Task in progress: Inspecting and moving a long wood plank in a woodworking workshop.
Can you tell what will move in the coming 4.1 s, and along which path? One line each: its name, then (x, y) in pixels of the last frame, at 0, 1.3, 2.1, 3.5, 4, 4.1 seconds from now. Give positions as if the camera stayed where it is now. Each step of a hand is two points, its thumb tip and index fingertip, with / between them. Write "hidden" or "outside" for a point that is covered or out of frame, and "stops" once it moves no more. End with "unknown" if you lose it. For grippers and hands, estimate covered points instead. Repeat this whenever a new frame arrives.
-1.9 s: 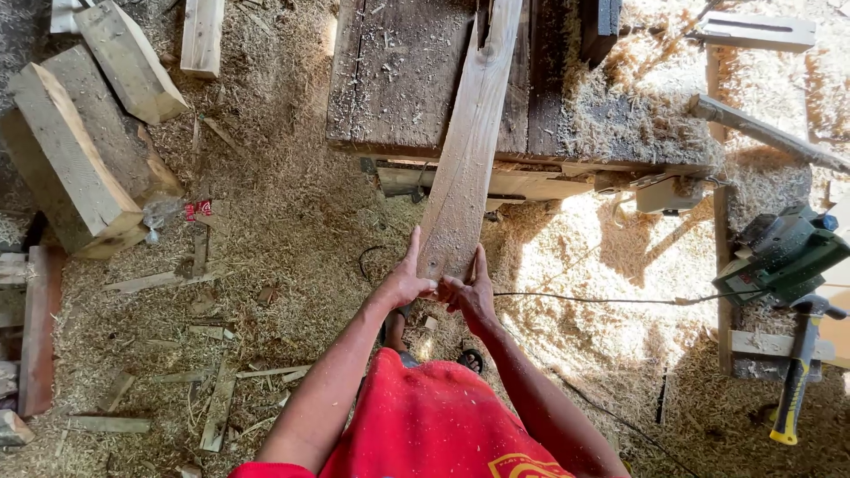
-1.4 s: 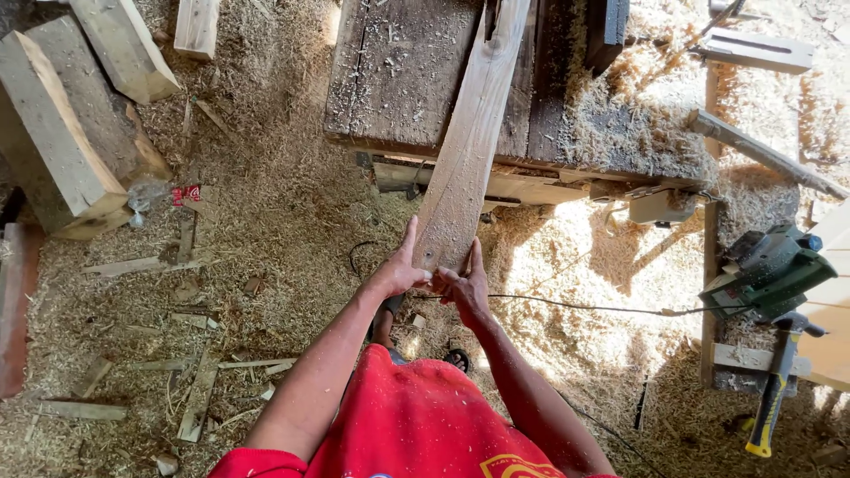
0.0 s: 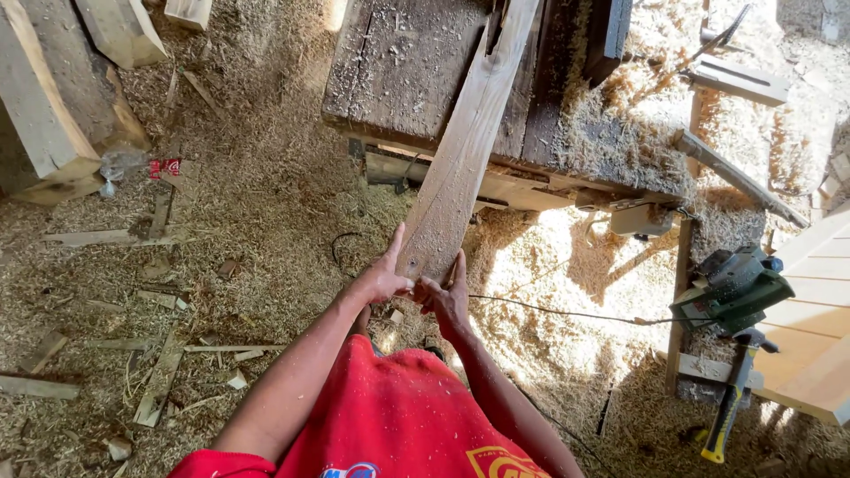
left hand: (411, 286)/(395, 219) (413, 272)/(399, 205) (413, 264)/(402, 199) (418, 248)/(404, 183) stops
right hand: (425, 279)/(463, 247) (427, 266)/(465, 235) (427, 258)/(467, 228) (431, 240)/(466, 209) stops

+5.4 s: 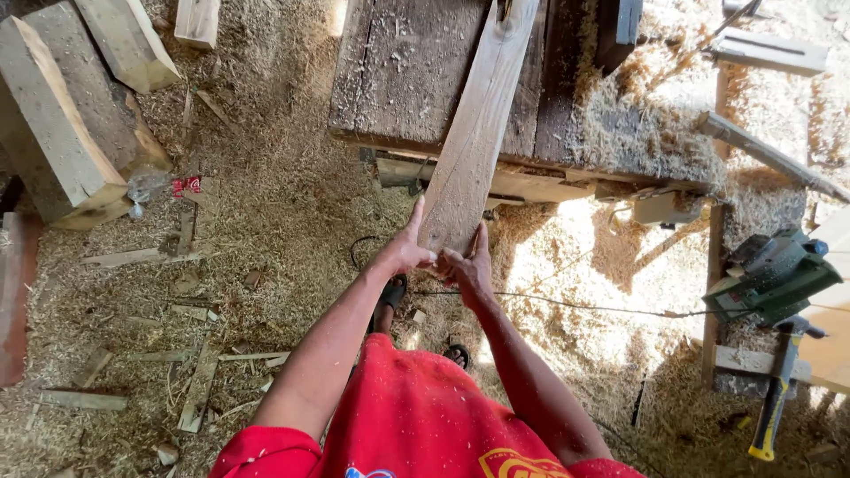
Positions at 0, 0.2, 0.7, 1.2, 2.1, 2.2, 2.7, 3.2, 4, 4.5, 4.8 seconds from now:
long curved wood plank: (475, 130) (476, 128) (475, 124) (476, 126) (484, 116) (484, 117) (477, 116) stops
left hand: (431, 259)/(414, 195) (434, 251)/(417, 187) (433, 245)/(417, 181) (434, 242)/(417, 178) (446, 235)/(428, 172) (446, 235)/(428, 172) (435, 244)/(418, 180) (432, 241)/(414, 178) (436, 236)/(420, 173) (444, 232)/(426, 170) (435, 239)/(416, 175)
right hand: (447, 250)/(485, 219) (448, 246)/(486, 212) (446, 236)/(484, 207) (448, 233)/(483, 204) (460, 226)/(496, 198) (460, 227)/(497, 197) (448, 235)/(485, 204) (446, 232)/(483, 202) (452, 226)/(488, 196) (458, 222)/(493, 193) (450, 232)/(490, 201)

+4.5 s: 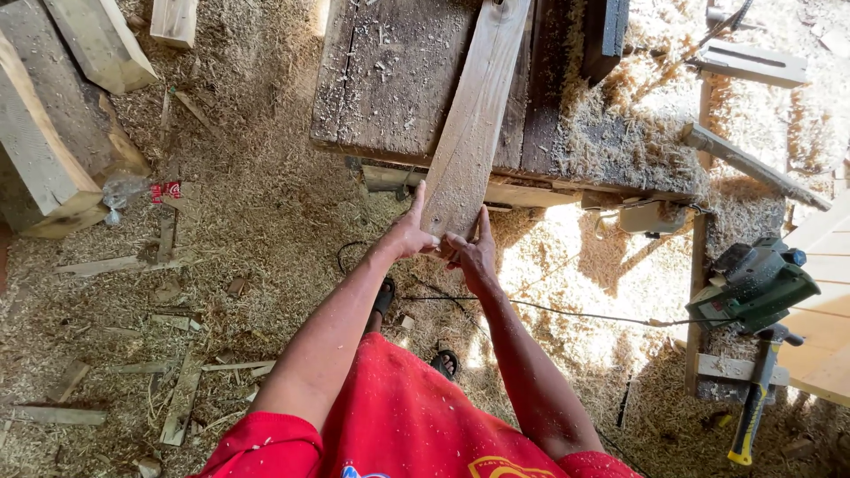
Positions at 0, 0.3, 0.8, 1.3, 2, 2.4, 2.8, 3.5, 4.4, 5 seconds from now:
long curved wood plank: (473, 122) (467, 125) (467, 128) (464, 125) (464, 121) (465, 121) (478, 114) outside (418, 125) (459, 249)
left hand: (435, 241)/(416, 178) (426, 250)/(406, 184) (421, 249)/(405, 184) (424, 246)/(404, 181) (423, 244)/(405, 178) (426, 241)/(408, 176) (435, 240)/(414, 175) (444, 57)/(430, 78) (421, 336)/(404, 285) (447, 449)/(433, 423)
right hand: (449, 233)/(484, 202) (441, 243)/(481, 210) (438, 240)/(474, 208) (438, 238)/(474, 205) (438, 235)/(476, 203) (440, 233)/(475, 200) (451, 233)/(485, 197) (484, 82)/(489, 81) (411, 320)/(402, 290) (429, 428)/(429, 396)

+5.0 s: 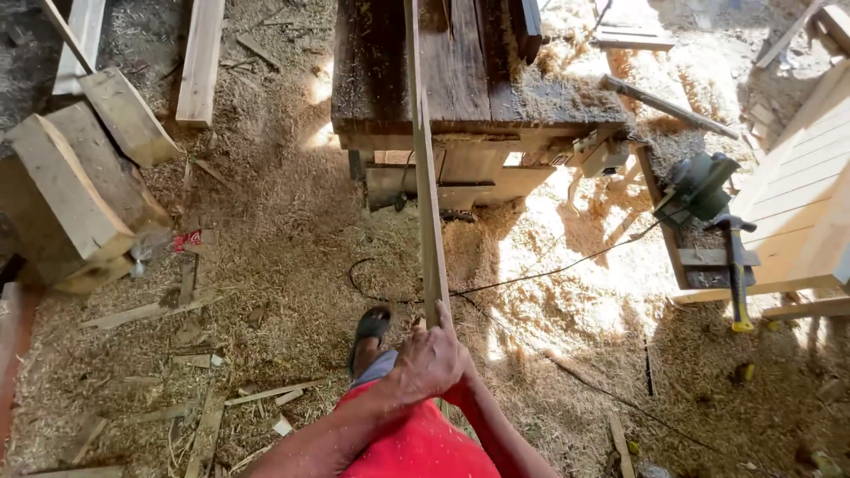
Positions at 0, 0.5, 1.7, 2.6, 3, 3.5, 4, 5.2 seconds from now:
long curved wood plank: (425, 159) (413, 199) (487, 93) (487, 191) (469, 245) (461, 240) (463, 228) (454, 232)
left hand: (455, 345)/(438, 328) (411, 377)/(396, 342) (488, 185)/(457, 157) (480, 340)/(454, 292) (454, 425)/(435, 373) (440, 406)/(421, 371) (443, 384)/(426, 348) (431, 396)/(415, 362)
right hand: (434, 324)/(430, 305) (440, 352)/(436, 351) (533, 193)/(533, 174) (500, 352)/(520, 315) (485, 452)/(499, 397) (482, 432)/(495, 381) (484, 414)/(496, 362) (471, 420)/(486, 366)

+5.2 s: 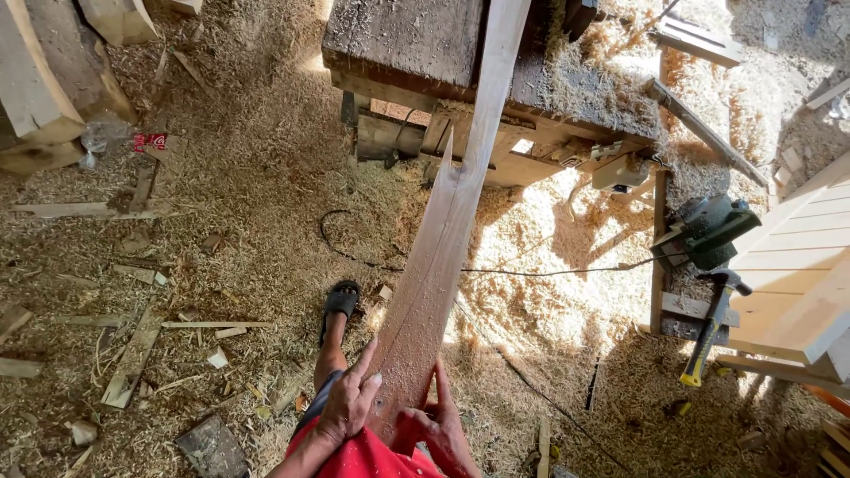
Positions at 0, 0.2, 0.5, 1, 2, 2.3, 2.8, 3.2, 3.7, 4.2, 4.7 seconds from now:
long curved wood plank: (449, 212) (449, 211) (448, 206) (444, 196) (447, 186) (444, 191) (449, 183) (450, 174) (454, 168) (455, 156) (457, 145)
left hand: (376, 378)/(370, 337) (375, 373)/(369, 333) (376, 365)/(370, 322) (374, 352)/(367, 311) (369, 333)/(364, 295) (370, 331)/(366, 292) (377, 326)/(373, 288) (380, 313)/(375, 277) (385, 302)/(380, 266) (387, 291)/(381, 250) (393, 265)/(386, 227)
right hand: (410, 411)/(442, 360) (409, 408)/(442, 358) (407, 400)/(439, 353) (406, 385)/(437, 342) (398, 370)/(432, 325) (399, 369)/(434, 323) (407, 361)/(440, 318) (413, 348)/(444, 305) (416, 334)/(448, 293) (418, 323)/(448, 282) (422, 299)/(452, 260)

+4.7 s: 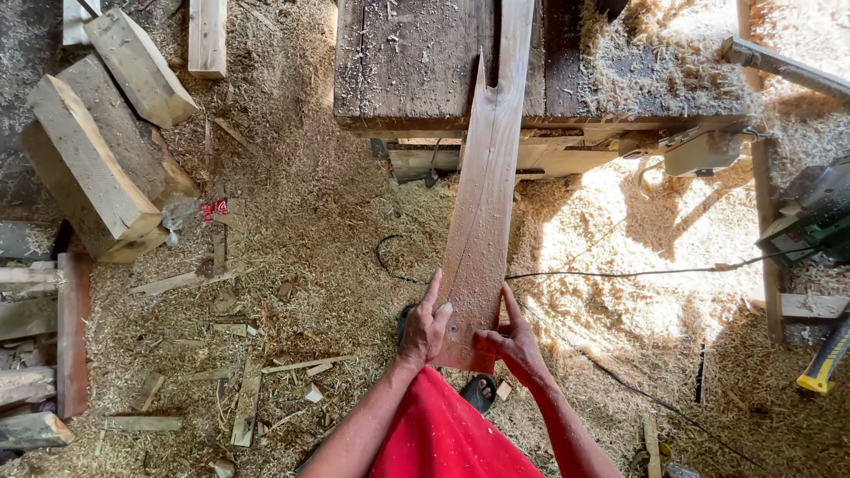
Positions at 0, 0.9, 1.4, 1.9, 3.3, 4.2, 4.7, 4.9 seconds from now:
long curved wood plank: (489, 173) (568, 87) outside (449, 126) (459, 9) stops
left hand: (448, 303)/(434, 265) (539, 223)/(513, 181) (435, 74)/(446, 75) (448, 288)/(450, 281) unknown
right hand: (482, 331)/(506, 284) (587, 233)/(611, 204) (482, 96)/(489, 78) (470, 297)/(469, 289) (403, 231)/(404, 236) (350, 171)/(355, 179) unknown

